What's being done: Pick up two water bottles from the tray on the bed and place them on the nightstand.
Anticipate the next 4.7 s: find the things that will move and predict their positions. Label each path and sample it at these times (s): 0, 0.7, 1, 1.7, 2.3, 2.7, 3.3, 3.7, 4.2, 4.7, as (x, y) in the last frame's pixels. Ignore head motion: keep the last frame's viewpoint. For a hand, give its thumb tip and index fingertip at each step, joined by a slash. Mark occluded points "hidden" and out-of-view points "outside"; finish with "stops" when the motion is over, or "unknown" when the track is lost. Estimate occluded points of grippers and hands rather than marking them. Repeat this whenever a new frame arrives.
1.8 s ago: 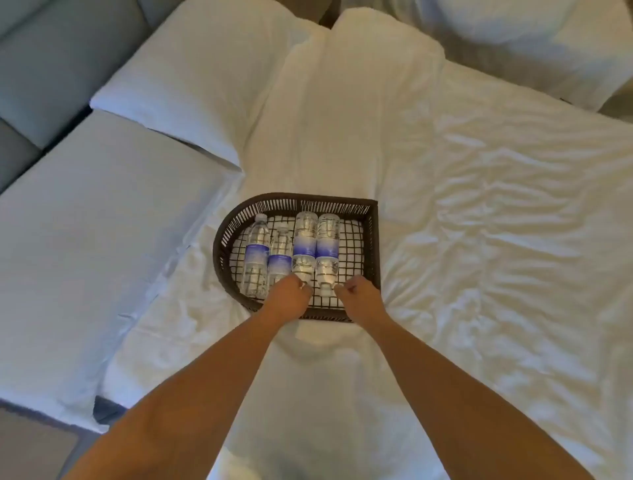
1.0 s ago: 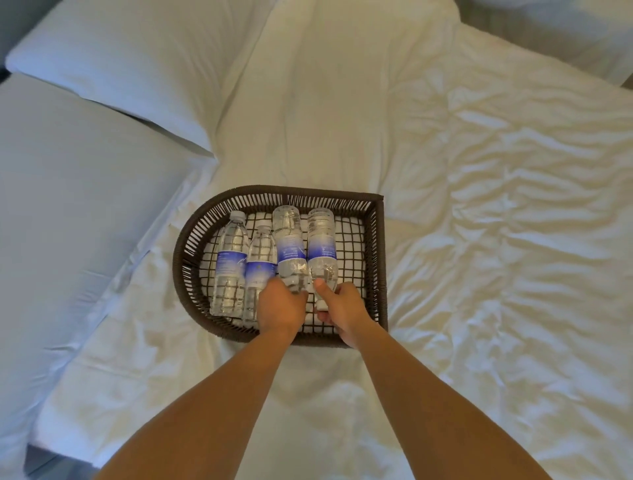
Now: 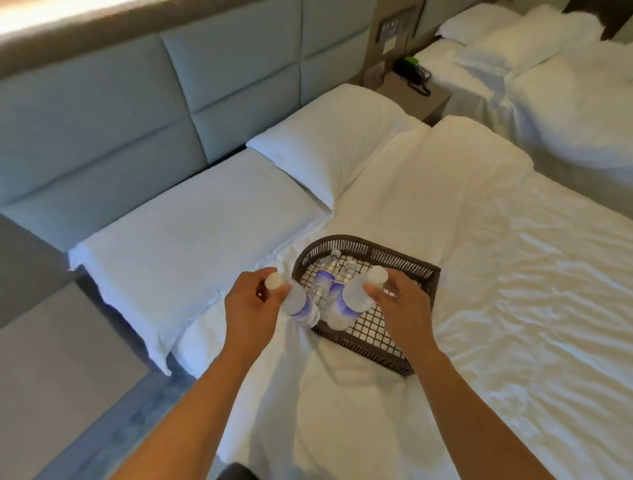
blue-label water bottle: (296, 302) outside outside outside outside outside outside outside outside (3, 301)
blue-label water bottle: (353, 300) (6, 320) outside (6, 293) (2, 294) outside (11, 290) (15, 288) (18, 287) (22, 286)
left hand: (285, 284)/(278, 274) outside outside outside outside outside outside outside outside outside
right hand: (367, 285)/(371, 274) (2, 294)/(14, 281) outside (3, 285)/(3, 277) outside outside outside/(13, 273) outside/(17, 270) (9, 290)/(8, 272) (12, 291)/(17, 268)

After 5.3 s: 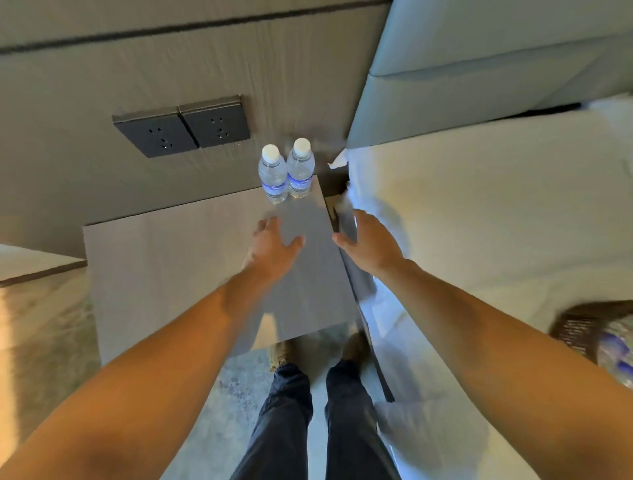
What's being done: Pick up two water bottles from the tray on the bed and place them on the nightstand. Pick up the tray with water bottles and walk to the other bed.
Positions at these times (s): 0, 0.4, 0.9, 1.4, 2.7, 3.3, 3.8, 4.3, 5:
dark wicker tray: (596, 338) (596, 338) (596, 338) (589, 370) outside outside outside outside outside
left hand: (302, 238)/(280, 225) (403, 329)/(377, 316) (616, 450)/(561, 408) outside/(585, 356) outside outside unknown
right hand: (334, 234)/(353, 215) (458, 357)/(476, 335) outside outside outside unknown

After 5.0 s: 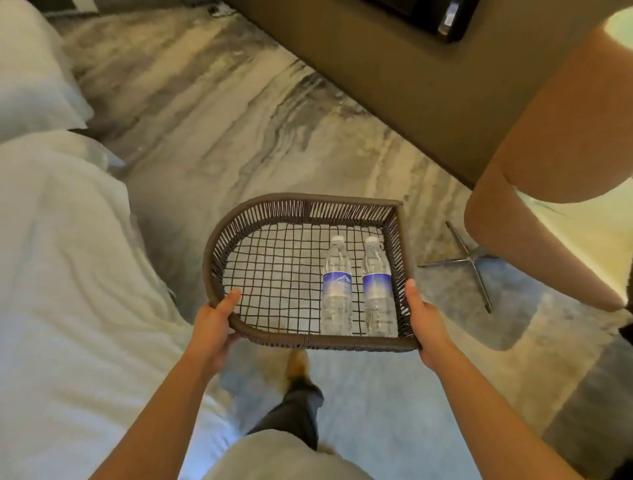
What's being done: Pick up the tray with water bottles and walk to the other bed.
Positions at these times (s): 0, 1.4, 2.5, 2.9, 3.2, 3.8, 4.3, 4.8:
dark wicker tray: (310, 273) (193, 85) (15, 50) outside outside outside outside outside
left hand: (238, 293)/(246, 290) (164, 73)/(168, 80) outside outside outside outside outside outside
right hand: (406, 277)/(390, 306) (228, 33)/(234, 60) outside/(38, 12) outside outside outside outside outside

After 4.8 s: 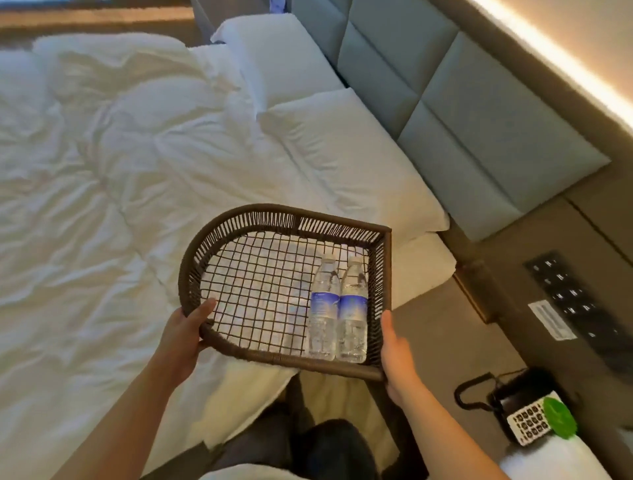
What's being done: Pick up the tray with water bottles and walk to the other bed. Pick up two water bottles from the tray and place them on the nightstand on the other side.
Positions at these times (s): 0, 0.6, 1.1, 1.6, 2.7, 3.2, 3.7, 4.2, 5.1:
dark wicker tray: (290, 290) (235, 266) (232, 267) (232, 267) (232, 267) (232, 267) hidden hidden hidden
blue-label water bottle: (324, 307) (324, 307) (324, 307) (265, 259) (288, 218) (429, 272) (503, 330) (512, 330) (510, 326)
blue-label water bottle: (353, 310) (353, 310) (353, 310) (279, 245) (326, 209) (475, 279) (544, 352) stops
left hand: (214, 302)/(218, 304) (185, 293)/(189, 288) (214, 252)/(187, 253) (270, 242)/(256, 251) (284, 211)/(275, 206) (443, 264)/(427, 253) (517, 332)/(513, 317) (519, 340)/(523, 320) (529, 335)/(530, 318)
right hand: (385, 308)/(364, 327) (303, 242)/(296, 259) (294, 230)/(302, 230) (260, 223)/(272, 240) (334, 206)/(340, 199) (481, 275)/(495, 270) (551, 345)/(569, 350) (541, 348)/(565, 356) (550, 352)/(561, 344)

